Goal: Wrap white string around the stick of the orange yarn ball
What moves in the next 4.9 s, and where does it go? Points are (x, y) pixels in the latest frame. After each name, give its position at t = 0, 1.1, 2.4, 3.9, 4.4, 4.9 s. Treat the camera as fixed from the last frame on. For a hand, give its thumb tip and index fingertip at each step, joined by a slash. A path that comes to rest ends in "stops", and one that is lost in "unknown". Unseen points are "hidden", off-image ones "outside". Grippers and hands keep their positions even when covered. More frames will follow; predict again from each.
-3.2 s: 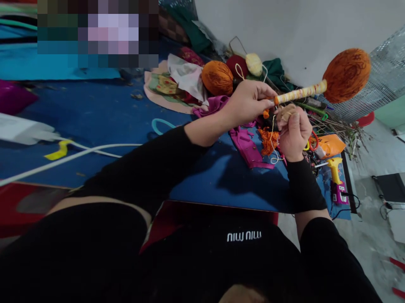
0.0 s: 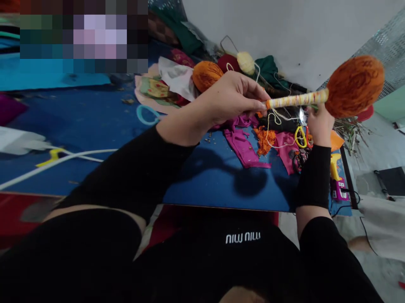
stick with orange yarn ball and blue loop: (270, 104) (278, 106) (257, 116) (268, 109) (270, 96) (274, 104)
white string: (278, 116) (266, 122) (277, 115) (276, 119) (270, 113) (268, 123)
left hand: (265, 107)/(271, 105) (270, 111)/(279, 112) (266, 116)/(270, 112) (261, 113)/(268, 111) (264, 102)/(266, 98) (267, 110)/(273, 103)
right hand: (300, 103)/(301, 108) (276, 114)/(268, 131) (290, 98)/(278, 110) (315, 108)/(316, 114) (267, 105)/(267, 119) (298, 104)/(282, 113)

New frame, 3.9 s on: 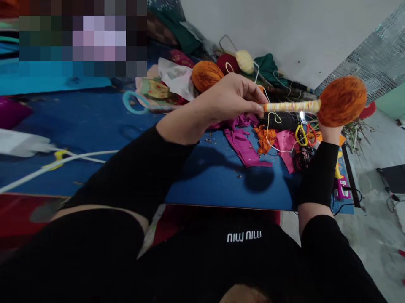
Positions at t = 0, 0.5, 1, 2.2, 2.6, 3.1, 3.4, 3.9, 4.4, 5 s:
stick with orange yarn ball and blue loop: (267, 108) (269, 94) (273, 103) (275, 104) (276, 104) (275, 101) (274, 97) (270, 105) (263, 112) (249, 112)
white string: (276, 118) (270, 111) (268, 121) hidden (273, 117) (272, 114) (272, 112) (276, 115) stops
left hand: (260, 111)/(267, 110) (263, 101)/(266, 97) (267, 109)/(272, 101) (274, 110)/(268, 115) (270, 110)/(267, 118) (267, 107)/(271, 107) (265, 104)/(271, 98) (264, 109)/(269, 110) (264, 114)/(270, 112) (268, 115)/(275, 108)
right hand: (315, 106)/(317, 112) (266, 104)/(267, 118) (297, 102)/(281, 111) unknown

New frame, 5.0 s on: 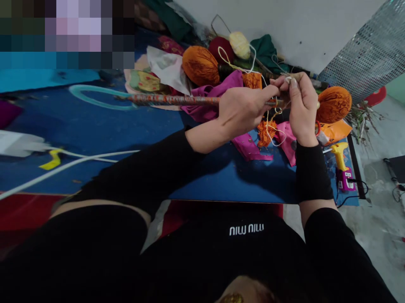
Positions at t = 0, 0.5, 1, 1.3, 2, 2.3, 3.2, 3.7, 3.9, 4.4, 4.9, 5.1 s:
stick with orange yarn ball and blue loop: (247, 102) (241, 85) (265, 89) (271, 82) (274, 87) (273, 85) (254, 96) (244, 102) (244, 101) (238, 86) (268, 88) (269, 79)
white string: (277, 104) (276, 102) (276, 103) (273, 100) (267, 105) (266, 114) (273, 100) (278, 102) (278, 103) (287, 86) (277, 101) (275, 100)
left hand: (267, 104)/(275, 96) (256, 89)/(263, 84) (264, 94)/(264, 92) (266, 91)/(266, 82) (264, 94)/(270, 96) (263, 92)/(267, 94) unknown
right hand: (292, 74)/(282, 93) (324, 82)/(324, 90) (328, 94)/(323, 91) (272, 87)/(265, 90) (281, 92)/(272, 119) (277, 98)/(262, 116) (288, 76)/(281, 102) (287, 74)/(284, 102) (284, 75)/(281, 102) (358, 82)/(357, 99) (320, 90)/(324, 95) (291, 82)/(285, 85)

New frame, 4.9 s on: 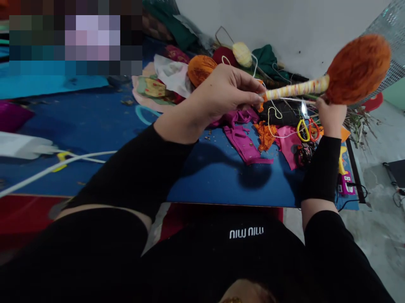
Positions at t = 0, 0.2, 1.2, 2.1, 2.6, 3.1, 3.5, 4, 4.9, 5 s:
stick with orange yarn ball and blue loop: (268, 95) (270, 86) (271, 89) (262, 111) (247, 110) (245, 109) (244, 94) (253, 93) (269, 84) (272, 86)
white string: (277, 106) (275, 106) (268, 109) (273, 110) (277, 111) (279, 110) (278, 107) (276, 106) stops
left hand: (261, 101)/(266, 96) (261, 96)/(265, 92) (264, 99)/(270, 96) (269, 112)/(271, 116) (268, 113)/(274, 109) (267, 112)/(272, 112) (255, 97)/(265, 94) (257, 98)/(265, 92) (262, 95)/(266, 89) (263, 97)/(268, 96)
right hand: (319, 96)/(322, 101) (291, 89)/(285, 92) (280, 103)/(271, 123) (281, 91)/(273, 109) (282, 84)/(278, 108) (281, 86)/(277, 108) (332, 97)/(335, 102) unknown

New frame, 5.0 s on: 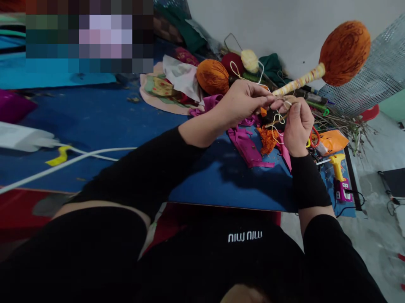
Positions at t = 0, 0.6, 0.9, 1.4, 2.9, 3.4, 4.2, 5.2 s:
stick with orange yarn ball and blue loop: (277, 93) (276, 98) (270, 105) (253, 113) (273, 101) (275, 90) (273, 94) (252, 112)
left hand: (268, 103)/(273, 103) (267, 104)/(272, 106) (268, 108)/(274, 108) (270, 117)/(272, 115) (271, 104)/(272, 101) (269, 100)/(272, 93) (267, 100)/(270, 100) (272, 116)/(274, 112)
right hand: (289, 104)/(270, 109) (285, 109)/(273, 124) (291, 97)/(281, 113) (288, 92)/(278, 105) unknown

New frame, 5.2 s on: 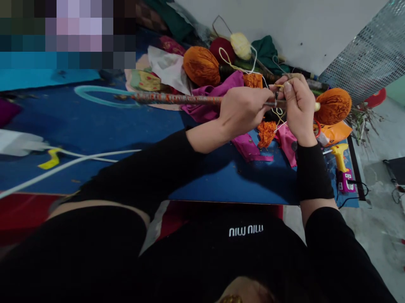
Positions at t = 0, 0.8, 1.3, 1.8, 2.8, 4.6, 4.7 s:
stick with orange yarn ball and blue loop: (247, 103) (242, 84) (269, 90) (268, 76) (267, 91) (257, 93) (265, 92)
white string: (277, 105) (284, 84) (277, 103) (276, 103) (272, 103) (279, 90) (274, 108)
left hand: (269, 106)/(271, 102) (257, 89)/(263, 87) (262, 97)/(268, 91) (262, 88)/(265, 84) (262, 97)/(262, 93) stops
right hand: (285, 76)/(282, 102) (355, 79)/(352, 80) (311, 94)/(313, 89) unknown

